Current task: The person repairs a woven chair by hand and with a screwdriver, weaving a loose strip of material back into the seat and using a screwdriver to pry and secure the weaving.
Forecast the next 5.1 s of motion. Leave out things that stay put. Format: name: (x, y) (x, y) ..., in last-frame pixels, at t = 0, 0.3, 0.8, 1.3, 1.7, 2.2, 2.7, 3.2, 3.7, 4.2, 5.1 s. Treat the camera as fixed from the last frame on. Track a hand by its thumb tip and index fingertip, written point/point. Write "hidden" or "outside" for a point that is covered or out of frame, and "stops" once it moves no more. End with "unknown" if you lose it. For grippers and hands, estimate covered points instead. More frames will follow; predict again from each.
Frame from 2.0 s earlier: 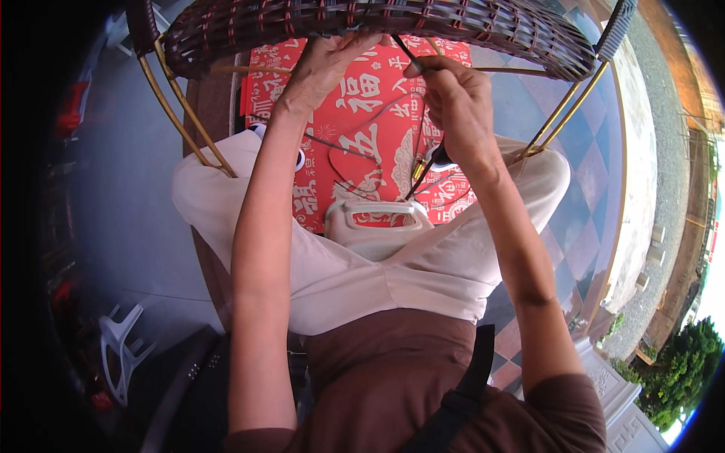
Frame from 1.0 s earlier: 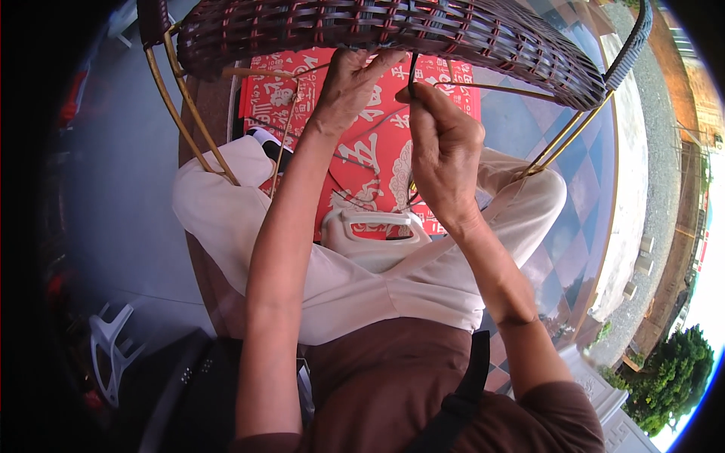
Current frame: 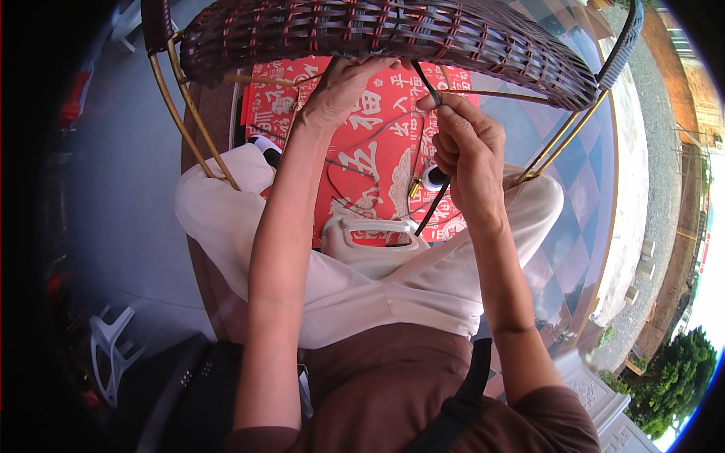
dark plastic weaving strip: (437, 102) (448, 168) (403, 93) (378, 98) (332, 100) hidden hidden hidden (411, 81) (401, 65) (389, 62)
left hand: (389, 58)/(400, 63) (396, 60)/(407, 56) (401, 72)/(399, 57) (375, 63)/(393, 61) (395, 59)/(398, 59) (377, 50)/(380, 41) (377, 56)/(377, 39) (372, 55)/(369, 34) (366, 54)/(378, 43) (388, 59)/(397, 55) (382, 62)/(393, 59)
right hand: (445, 110)/(423, 107) (478, 85)/(455, 80) (409, 106)/(388, 104) (381, 103)/(358, 110) (416, 102)/(386, 115) (403, 54)/(389, 40) (395, 35)/(386, 25) (420, 28)/(401, 21) (413, 98)/(409, 105) (447, 75)/(429, 67) (402, 60)/(407, 73)

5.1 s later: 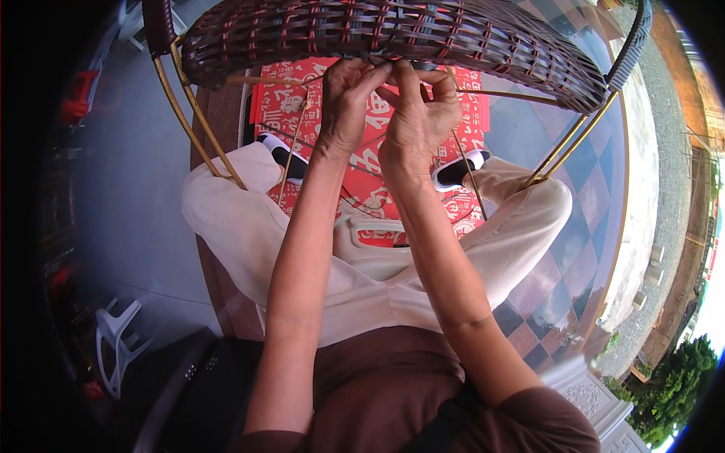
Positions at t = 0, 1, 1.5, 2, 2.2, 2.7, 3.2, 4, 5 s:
dark plastic weaving strip: (391, 63) (394, 71) (401, 72) (428, 116) (434, 118) (425, 80) (397, 123) (448, 82) hidden
left hand: (384, 64)/(395, 60) (383, 75)/(388, 75) (383, 82)/(388, 84) (398, 81)/(400, 76) (411, 83)/(406, 72) (428, 67)/(425, 53) (418, 48)/(419, 35) (410, 77)/(406, 71) (411, 68)/(410, 55)
right hand: (404, 62)/(409, 74) (420, 84)/(416, 82) (402, 84)/(397, 89) (438, 159)/(414, 163) (453, 159)/(432, 163) (500, 40)/(488, 74) (341, 195)/(351, 209) (458, 122)/(465, 119) (401, 58)/(397, 66)

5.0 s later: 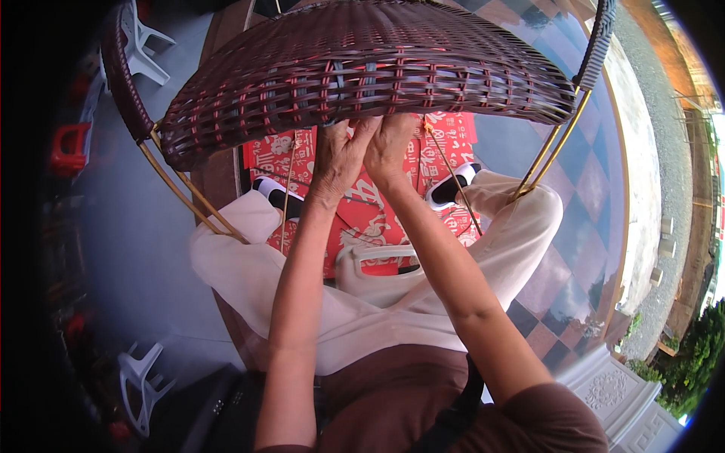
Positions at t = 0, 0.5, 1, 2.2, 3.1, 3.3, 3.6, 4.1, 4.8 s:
dark plastic weaving strip: hidden hidden (385, 118) (388, 176) (363, 192) (382, 225) (378, 235) (385, 191) (377, 169)
left hand: (376, 111)/(375, 95) (351, 133)/(365, 117) (361, 100)/(366, 94) (375, 139)/(372, 113) (361, 140)/(370, 125) (372, 139)/(379, 128) (366, 139)/(372, 122) (378, 144)/(375, 125) (368, 134)/(367, 124)
right hand: (367, 99)/(366, 106) (385, 121)/(385, 113) (386, 137)/(399, 155) (399, 198)/(392, 195) (430, 199)/(420, 170) (384, 186)/(359, 164) (380, 214)/(353, 192) (382, 238)/(379, 228) (390, 182)/(380, 184)

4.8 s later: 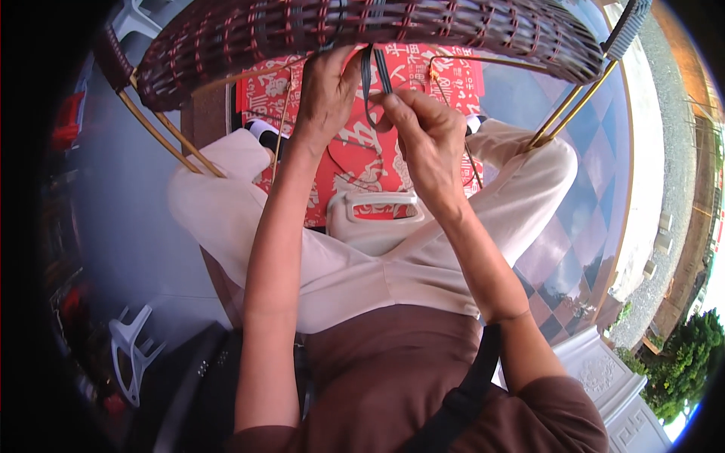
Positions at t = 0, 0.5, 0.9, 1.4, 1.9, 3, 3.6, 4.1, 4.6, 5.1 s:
dark plastic weaving strip: (376, 88) (369, 87) (363, 77) (354, 89) (355, 95) (356, 93) (351, 89) (355, 93) (352, 90) (348, 97)
left hand: (368, 50)/(368, 43) (367, 51)/(373, 38) (367, 57)/(370, 48) (355, 75)/(371, 56) (361, 73)/(371, 59) (369, 82)/(368, 60) (366, 80)/(369, 70) (365, 80)/(371, 57) (363, 84)/(366, 65) (360, 75)/(363, 57)
right hand: (390, 99)/(379, 104) (381, 79)/(367, 78) (379, 73)/(372, 72) (377, 69)/(373, 67) (372, 76)/(369, 74) (376, 80)/(378, 77) (367, 82)/(369, 79) (374, 82)/(372, 83) (379, 75)/(402, 76) (386, 67)/(405, 72)

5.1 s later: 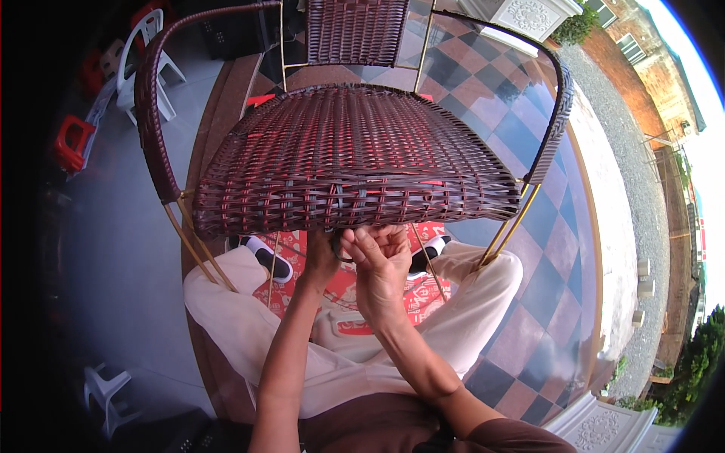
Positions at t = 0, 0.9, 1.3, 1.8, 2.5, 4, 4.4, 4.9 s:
dark plastic weaving strip: (338, 245) (356, 246) (345, 242) (367, 236) (301, 271) (365, 244) (362, 235) (359, 231)
left hand: (345, 224)/(347, 207) (348, 212)/(354, 201) (354, 217)/(358, 201) (361, 220)/(358, 194) (380, 227)/(393, 222) (353, 237)/(352, 223) (349, 242)/(348, 228) (346, 240)/(349, 229)
right hand: (365, 231)/(377, 232) (376, 226)/(376, 209) (386, 217)/(390, 210) (397, 196)/(399, 188) (307, 274)/(307, 264) (377, 253)/(364, 259) (369, 247)/(354, 256) (367, 240)/(354, 251)

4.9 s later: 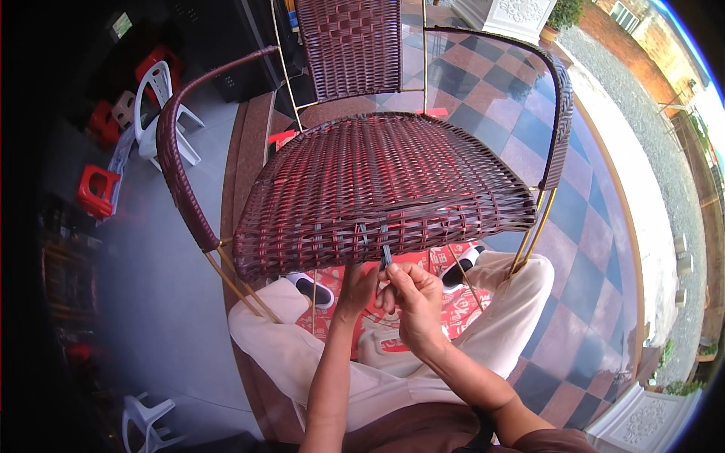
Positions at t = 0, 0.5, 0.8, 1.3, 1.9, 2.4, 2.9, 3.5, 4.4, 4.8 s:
dark plastic weaving strip: (385, 259) (385, 258) (386, 254) (385, 251) (388, 268) (387, 268) (390, 271) (395, 254) (380, 186) (351, 202)
left hand: (378, 265)/(380, 255) (379, 274)/(382, 264) (383, 271)/(380, 253) (386, 267)/(384, 266) (383, 266)/(384, 256) (383, 265)/(389, 252) (381, 267)/(388, 251) (388, 265)/(392, 249) (400, 264)/(394, 239) (394, 253)/(378, 232)
right hand: (393, 266)/(382, 277) (391, 262)/(379, 275) (390, 256)/(381, 273) (388, 252)/(380, 263) (394, 257)/(390, 262) (391, 254)/(398, 258) (394, 261)/(403, 253) (401, 235)/(395, 224) (372, 161)/(356, 172) (353, 175)/(385, 211)

